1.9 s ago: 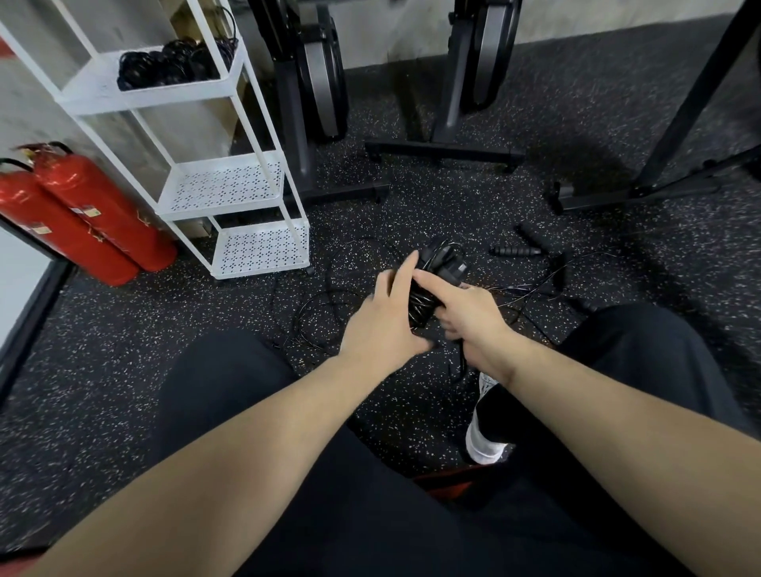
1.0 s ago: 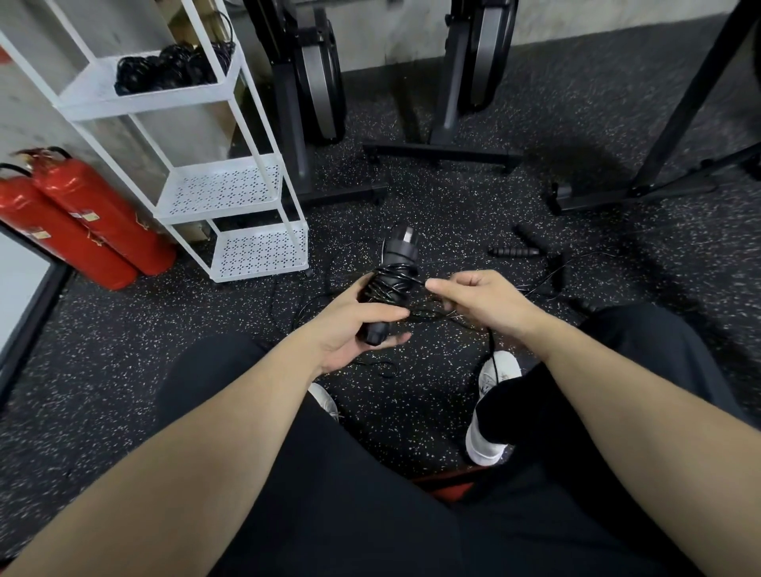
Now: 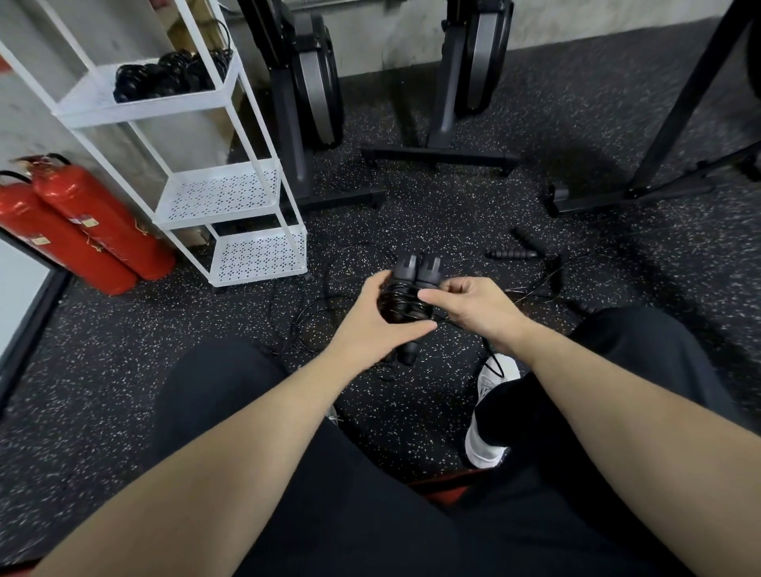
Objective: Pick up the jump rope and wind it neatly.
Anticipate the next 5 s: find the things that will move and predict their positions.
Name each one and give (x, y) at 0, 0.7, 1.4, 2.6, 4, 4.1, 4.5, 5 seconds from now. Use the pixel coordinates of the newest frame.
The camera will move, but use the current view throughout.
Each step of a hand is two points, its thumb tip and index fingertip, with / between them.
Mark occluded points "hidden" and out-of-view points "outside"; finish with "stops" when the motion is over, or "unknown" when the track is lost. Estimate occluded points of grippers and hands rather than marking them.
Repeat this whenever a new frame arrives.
black jump rope, tightly wound bundle: (409, 301) (382, 298) (404, 308) (395, 340) (402, 320) (403, 323) (402, 359) (398, 379)
left hand: (434, 321)/(395, 268) (401, 322)/(376, 268) (407, 322)/(416, 304) (408, 306)/(418, 335) (418, 315)/(402, 298) (423, 319)/(403, 305) (430, 336)/(418, 337) (433, 368)/(442, 400)
right hand: (417, 293)/(429, 304) (407, 291)/(421, 318) (425, 287)/(418, 283) (436, 334)/(474, 328) (403, 295)/(390, 273) (405, 283)/(400, 269) (448, 247)/(418, 260) (421, 265)/(389, 263)

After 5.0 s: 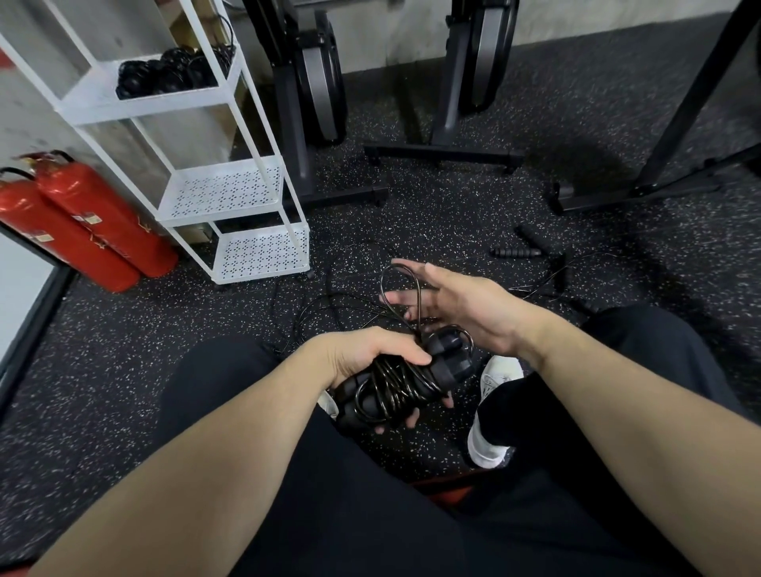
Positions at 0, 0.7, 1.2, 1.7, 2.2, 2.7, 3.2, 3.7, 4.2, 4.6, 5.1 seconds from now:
black jump rope, tightly wound bundle: (402, 379) (391, 364) (396, 372) (410, 411) (409, 380) (410, 377) (409, 365) (396, 358) (412, 360) (409, 352) (401, 323)
left hand: (437, 369)/(446, 401) (417, 338)/(447, 383) (421, 350)/(450, 394) (443, 398)/(442, 450) (442, 352)/(466, 394) (441, 350)/(466, 367) (437, 335)/(470, 374) (421, 327)/(451, 357) (433, 326)/(463, 347) (428, 318)/(441, 323) (406, 289)/(409, 278)
right hand: (426, 265)/(393, 262) (442, 245)/(391, 258) (444, 307)/(423, 299) (466, 367)/(440, 360) (458, 321)/(426, 316) (415, 292)/(390, 284) (449, 287)/(417, 280) (416, 276)/(409, 293) (426, 284)/(416, 308) (434, 280)/(412, 279) (416, 283)/(414, 274)

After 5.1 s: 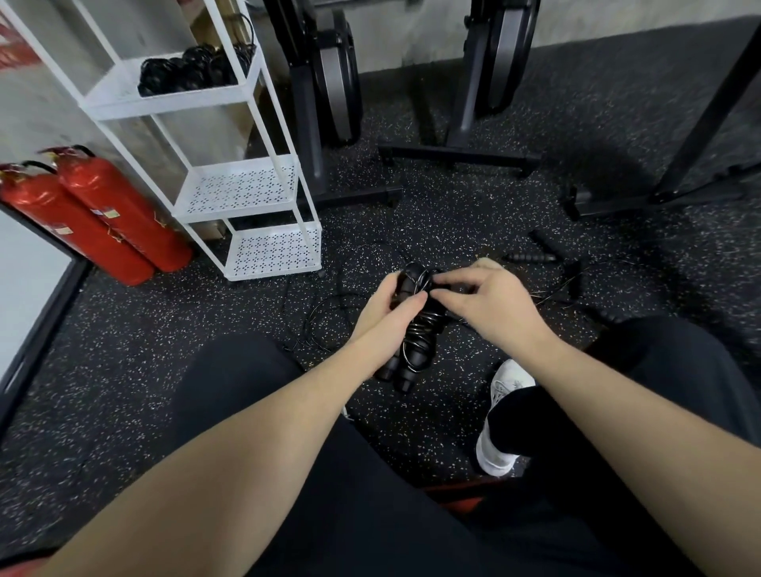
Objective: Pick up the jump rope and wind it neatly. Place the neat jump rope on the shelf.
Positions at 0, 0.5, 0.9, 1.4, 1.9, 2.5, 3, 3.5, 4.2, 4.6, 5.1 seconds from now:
black jump rope, tightly wound bundle: (416, 327) (423, 322) (429, 322) (423, 326) (413, 323) (409, 294) (343, 231) (221, 113) (95, 54) stops
left hand: (423, 293)/(426, 282) (436, 298)/(430, 262) (448, 302)/(437, 252) (439, 301)/(427, 277) (431, 301)/(426, 278) (423, 253)/(437, 278) (368, 187)/(378, 209) (253, 135)/(259, 151) (115, 89)/(103, 90) (93, 75)/(85, 67) (129, 87)/(137, 82)
right hand: (432, 287)/(431, 278) (441, 284)/(443, 283) (449, 289)/(453, 298) (451, 297)/(454, 300) (432, 266)/(454, 295) (418, 281)/(445, 277) (361, 214)/(380, 185) (263, 124)/(269, 133) (176, 109)/(179, 113) (171, 128)/(177, 135) (200, 145)/(198, 153)

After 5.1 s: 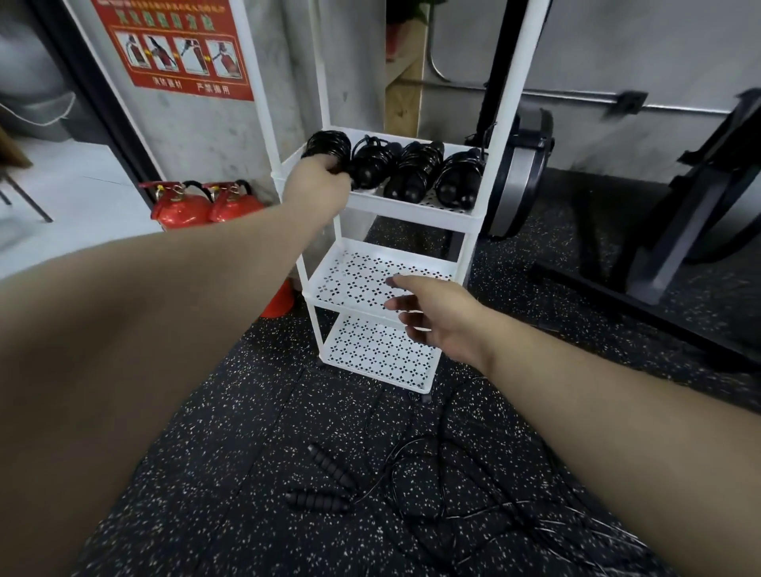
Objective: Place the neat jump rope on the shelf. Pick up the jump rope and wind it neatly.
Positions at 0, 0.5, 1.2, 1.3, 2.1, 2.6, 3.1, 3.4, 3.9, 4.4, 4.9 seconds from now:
black jump rope, tightly wound bundle: (327, 151) (337, 168) stops
black jump rope with ribbed foam handles: (553, 523) (553, 523) (553, 523) (553, 523) (591, 545) (602, 559) (582, 546) (588, 541) (621, 541) (669, 568) outside
left hand: (338, 180)/(346, 171) (514, 410)/(516, 403) (545, 536)/(549, 530) (538, 532)/(542, 530) (520, 533)/(524, 534) (525, 529)/(523, 515) (524, 539)/(522, 530) (527, 536)/(529, 533) (581, 542)/(568, 501) (661, 572)/outside outside
right hand: (395, 281)/(386, 287) (533, 402)/(519, 407) (605, 549)/(602, 552) (593, 554)/(594, 563) (574, 553)/(575, 550) (570, 554)/(563, 571) (565, 554)/(564, 552) (578, 544)/(578, 543) (617, 530)/(609, 530) outside/(679, 572) outside

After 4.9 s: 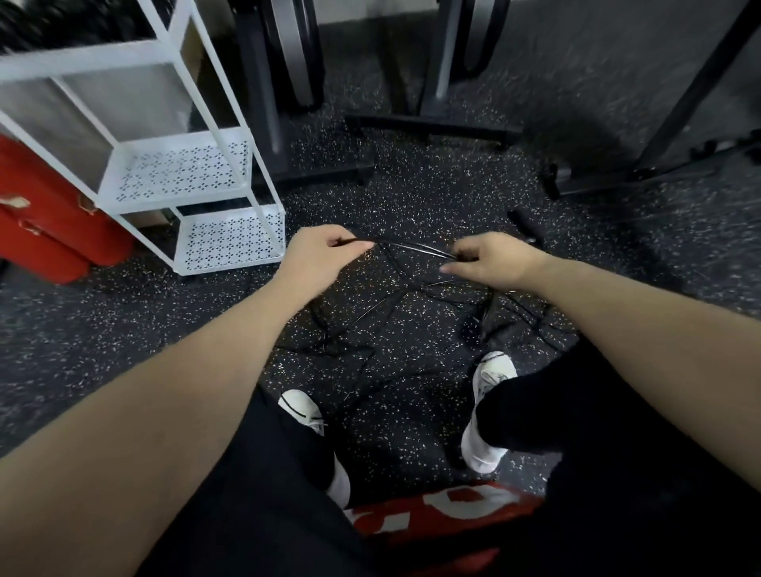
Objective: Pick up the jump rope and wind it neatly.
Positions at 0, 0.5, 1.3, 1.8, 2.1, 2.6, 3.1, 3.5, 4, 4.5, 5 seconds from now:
black jump rope with ribbed foam handles: (446, 280) (452, 306) (429, 362) (427, 319) (444, 359) (443, 386) (459, 412) (442, 412) (458, 404) (464, 339) (461, 333)
left hand: (372, 239)/(364, 250) (393, 276)/(391, 273) (426, 285)/(431, 298) (404, 207)/(400, 214) (377, 179)/(380, 181) (435, 347)/(438, 352) (503, 382)/(482, 405) (448, 313)/(459, 349) (399, 281)/(428, 307) (481, 347)/(493, 354) (456, 303)/(515, 354)
right hand: (440, 268)/(453, 268) (455, 216)/(474, 245) (417, 302)/(404, 321) (441, 288)/(447, 311) (411, 337)/(402, 328) (459, 272)/(452, 292) (523, 252)/(524, 269) (474, 283)/(444, 307) (406, 356)/(403, 372) (466, 269)/(435, 282) (480, 261)/(436, 290)

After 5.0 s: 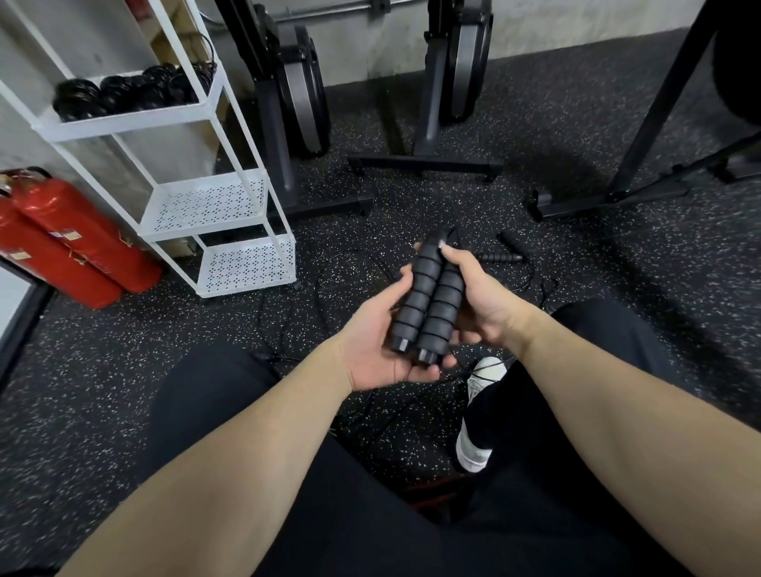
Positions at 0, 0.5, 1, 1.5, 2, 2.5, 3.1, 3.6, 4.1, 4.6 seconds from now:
black jump rope with ribbed foam handles: (428, 302) (422, 300) (411, 293) (377, 269) (365, 282) (349, 284) (359, 264) (432, 340) (423, 360) (382, 319)
left hand: (418, 272)/(469, 313) (421, 281)/(435, 318) (407, 304)/(411, 284) (387, 274)/(381, 264) (391, 283)/(387, 285) (370, 295)/(369, 296) (360, 286)/(382, 288) (411, 372)/(420, 326) (408, 386)/(398, 367) (393, 336)/(387, 329)
right hand: (440, 246)/(408, 269) (469, 226)/(448, 239) (464, 238)/(479, 277) (440, 261)/(437, 273) (389, 314)/(376, 290) (397, 319)/(397, 336) (421, 310)/(422, 327) (445, 316)/(447, 319) (393, 326)/(430, 330) (398, 313)/(397, 324)

